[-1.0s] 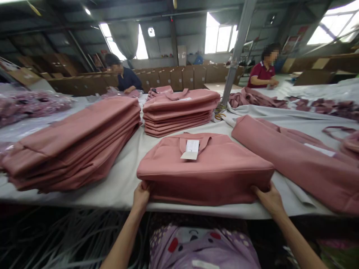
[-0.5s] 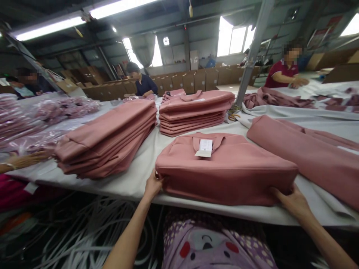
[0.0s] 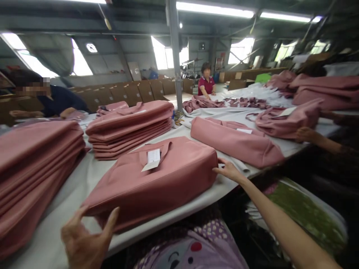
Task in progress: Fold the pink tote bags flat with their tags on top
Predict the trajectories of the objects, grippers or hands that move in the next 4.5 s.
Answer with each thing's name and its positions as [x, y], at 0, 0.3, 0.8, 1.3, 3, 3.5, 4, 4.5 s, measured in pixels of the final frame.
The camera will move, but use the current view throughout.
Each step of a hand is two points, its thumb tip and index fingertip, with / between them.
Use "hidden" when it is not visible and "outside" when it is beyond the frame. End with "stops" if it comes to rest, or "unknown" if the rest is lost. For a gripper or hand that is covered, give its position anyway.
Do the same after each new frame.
pink tote bag with tags: [154, 179] [157, 177] [159, 176] [158, 176] [160, 175] [165, 172] [171, 171] [168, 171]
left hand: [119, 207]/[91, 200] [158, 184]/[155, 175] [154, 175]/[153, 172] [151, 179]/[151, 178] [189, 204]/[196, 188] [174, 202]/[174, 195] [106, 220]/[77, 209] [113, 204]/[124, 197]
right hand: [213, 169]/[213, 160] [208, 166]/[211, 163] [213, 166]/[210, 168] [209, 164]/[213, 168] [198, 181]/[190, 179] [212, 179]/[197, 177] [212, 178]/[197, 176] [193, 179]/[185, 173]

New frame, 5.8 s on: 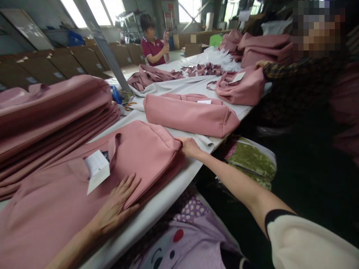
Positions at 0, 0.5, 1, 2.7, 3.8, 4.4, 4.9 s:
pink tote bag with tags: [95, 188] [79, 199] [109, 181] [119, 196] [119, 200] [122, 193] [114, 190]
left hand: [138, 203]/[139, 179] [140, 203]/[141, 180] [142, 208]/[145, 183] outside outside/[89, 231] [92, 261]/[88, 235] unknown
right hand: [178, 151]/[173, 139] [143, 150]/[125, 141] [160, 157]/[152, 152] [168, 149]/[177, 134] [172, 190]/[155, 173] [170, 183]/[159, 175] unknown

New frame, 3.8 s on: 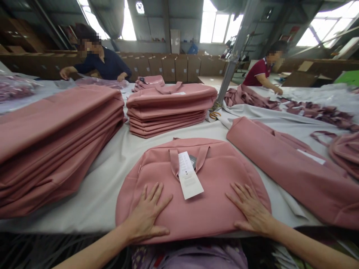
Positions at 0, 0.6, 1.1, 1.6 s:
pink tote bag with tags: [192, 191] [193, 186] [191, 180] [189, 174]
left hand: [166, 234]/[172, 197] [165, 218]/[170, 199] unknown
right hand: [234, 224]/[227, 195] [232, 215]/[227, 198] unknown

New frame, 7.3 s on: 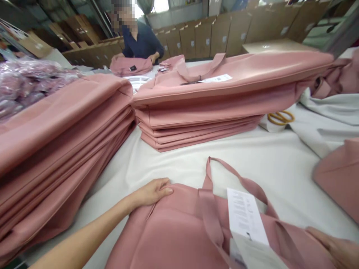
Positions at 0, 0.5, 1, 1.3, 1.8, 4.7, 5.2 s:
pink tote bag with tags: [216, 239] [228, 252] outside outside outside outside outside
left hand: [172, 188]/[164, 192] [195, 209]/[197, 184] [200, 226]/[205, 208] [218, 262]/[220, 243] outside/[231, 248] outside/[244, 256] outside/[205, 245]

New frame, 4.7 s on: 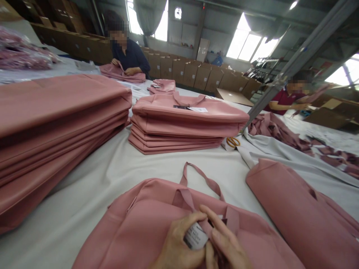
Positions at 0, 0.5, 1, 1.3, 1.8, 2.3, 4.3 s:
pink tote bag with tags: [188, 238] [188, 245] [193, 228] [200, 218] [180, 226] [195, 226] [195, 216]
left hand: [205, 247]/[204, 219] [176, 267]/[178, 227] [195, 192]/[199, 192] [203, 209]/[195, 199] unknown
right hand: [211, 233]/[202, 210] [192, 263]/[193, 234] [232, 238]/[221, 223] [215, 182]/[210, 180] [197, 219]/[202, 228] [190, 209]/[194, 212] [246, 223]/[244, 203]

